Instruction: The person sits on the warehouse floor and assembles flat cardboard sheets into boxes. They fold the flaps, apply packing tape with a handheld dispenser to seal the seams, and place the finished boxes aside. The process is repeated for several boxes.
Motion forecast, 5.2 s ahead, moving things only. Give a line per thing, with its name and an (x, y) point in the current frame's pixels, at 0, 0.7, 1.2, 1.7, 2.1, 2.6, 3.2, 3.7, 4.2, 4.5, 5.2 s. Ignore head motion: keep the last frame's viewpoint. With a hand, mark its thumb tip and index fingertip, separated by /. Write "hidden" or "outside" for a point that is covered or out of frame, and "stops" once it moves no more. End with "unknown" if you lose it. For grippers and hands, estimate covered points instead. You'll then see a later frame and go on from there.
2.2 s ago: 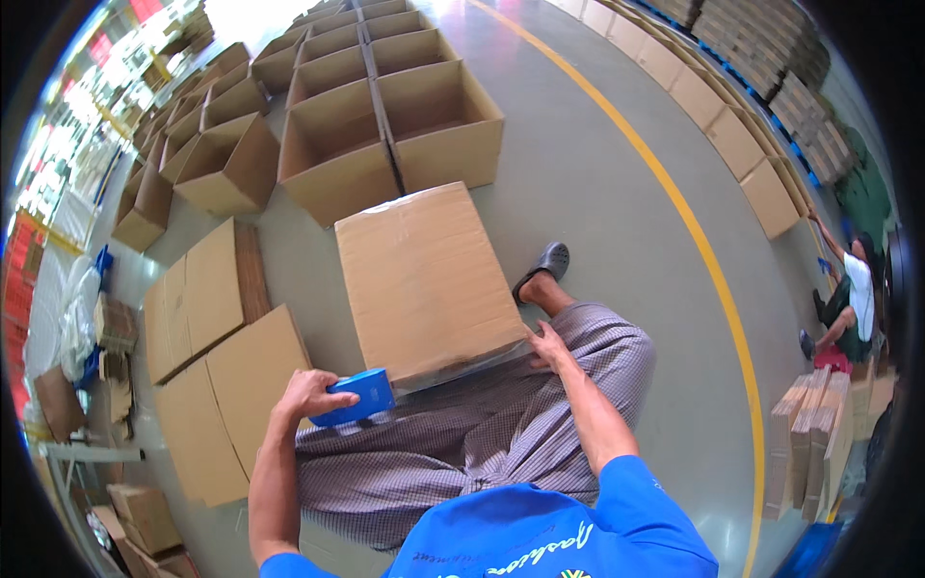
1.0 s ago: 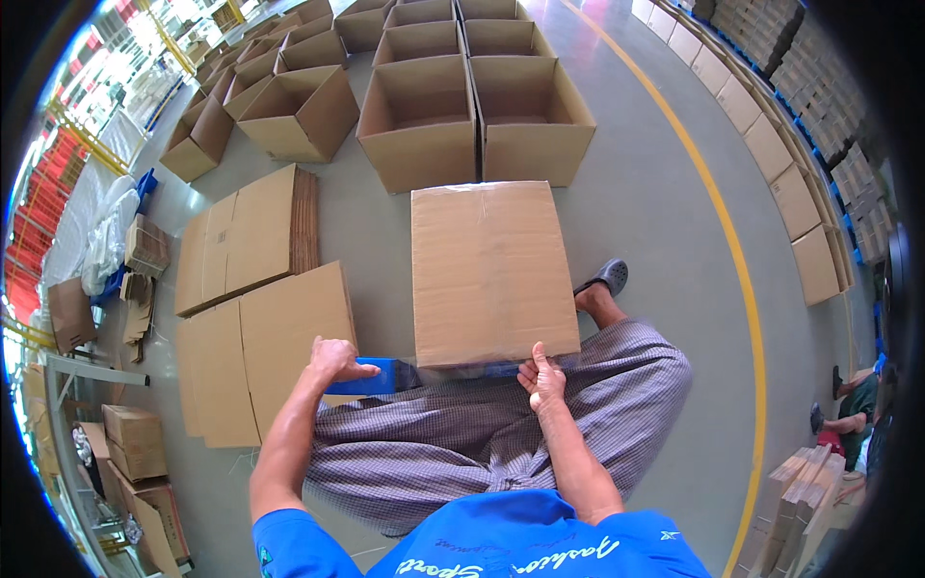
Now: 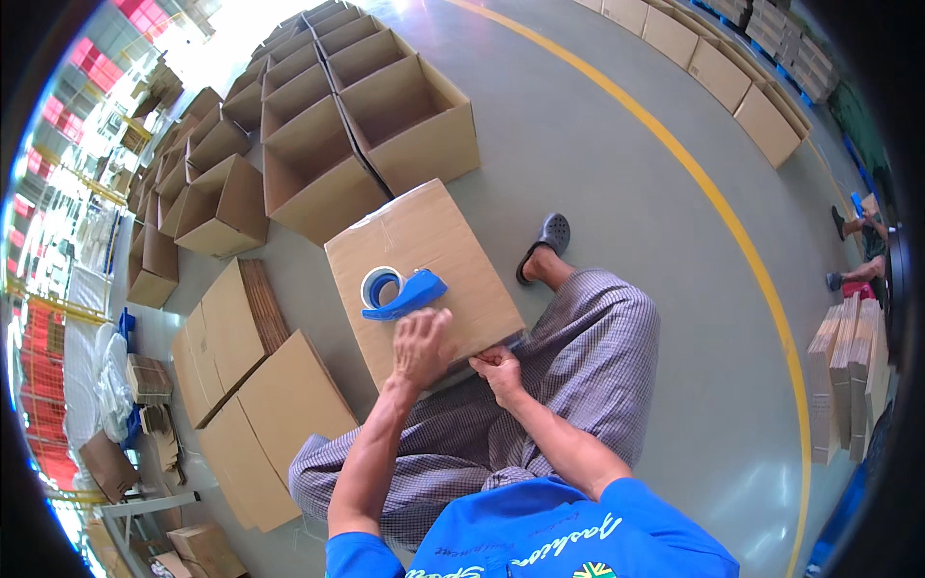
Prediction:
blue tape dispenser: (400, 293) (400, 293) (400, 293) (400, 293) (400, 293) (409, 282) (357, 340) (353, 357) (426, 337) (341, 381) (338, 393)
assembled cardboard box: (422, 286) (363, 305) (339, 336) (335, 348) (338, 341) (351, 332) (370, 313) (355, 339) (333, 343) (344, 339) (283, 377)
left hand: (452, 343)/(442, 311) (422, 385)/(400, 350) (399, 389)/(386, 376) (438, 378)/(427, 375) (385, 374)/(380, 375) (407, 317)/(383, 282) (378, 359)/(365, 366) (376, 375)/(364, 381) (450, 363)/(436, 365) (367, 386)/(358, 394) (360, 392)/(355, 403)
right hand: (471, 359)/(480, 353) (481, 351)/(476, 339) (531, 325)/(536, 319) (481, 351)/(486, 353) (514, 300)/(523, 300) (504, 315)/(529, 300) (453, 396)/(424, 360) (490, 324)/(508, 287) (485, 326)/(529, 286) (492, 317)/(526, 284) (426, 381)/(433, 348)

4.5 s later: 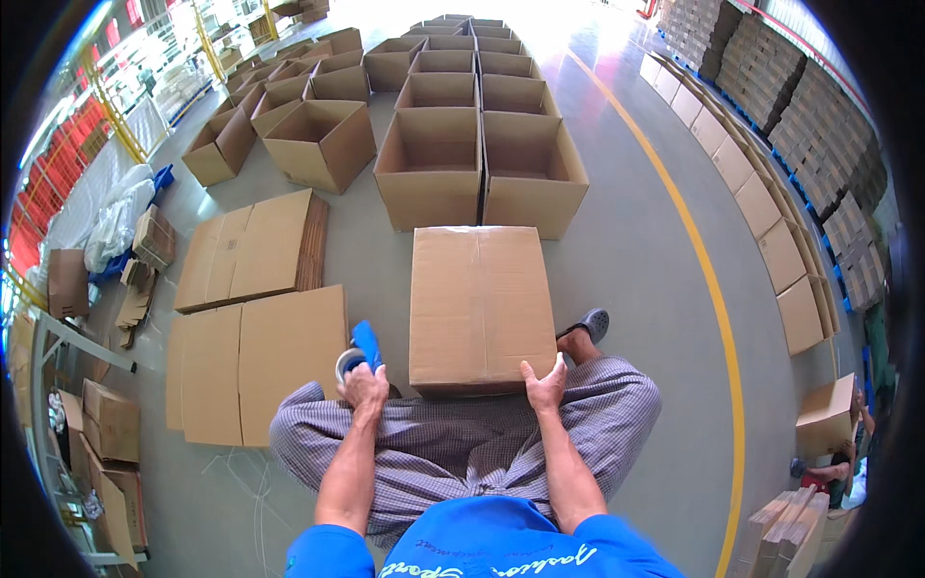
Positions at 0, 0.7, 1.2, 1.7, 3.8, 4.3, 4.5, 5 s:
blue tape dispenser: (361, 351) (349, 360) (325, 353) (353, 316) (350, 345) (359, 338) stops
assembled cardboard box: (481, 308) (475, 307) (443, 309) (561, 278) (545, 258) (526, 181) stops
left hand: (384, 367)/(370, 371) (371, 370)/(358, 377) (340, 351)/(330, 356) (366, 316)/(361, 317) (361, 353)/(359, 351) (369, 344)/(368, 340) stops
right hand: (524, 363)/(562, 351) (467, 385)/(485, 361) (495, 341)/(495, 340) (523, 337)/(536, 324) (524, 310)/(546, 310) (558, 361)/(563, 355) (565, 367)/(564, 359) (559, 365)/(558, 362)

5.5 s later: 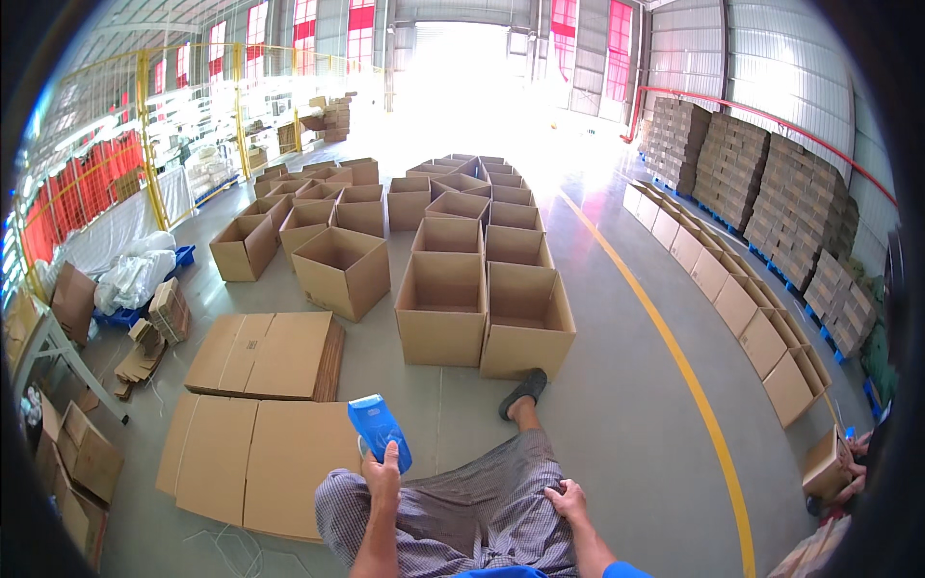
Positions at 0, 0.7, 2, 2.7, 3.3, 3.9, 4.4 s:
blue tape dispenser: (379, 432) (384, 437) (334, 431) (373, 419) (362, 425) (362, 432) (360, 437)
flat cardboard sheet: (260, 464) (260, 464) (260, 464) (264, 443) (256, 456) stops
left hand: (389, 443)/(388, 442) (405, 458)/(399, 457) (345, 441)/(347, 448) (395, 436)/(389, 447) (381, 440)/(379, 457) (385, 449)/(381, 456) (381, 454)/(377, 462)
right hand: (549, 491)/(562, 481) (473, 472)/(470, 467) (346, 479)/(343, 481) (353, 448)/(360, 451) (353, 505)/(361, 515) (320, 486)/(326, 495) (350, 551)/(319, 535)

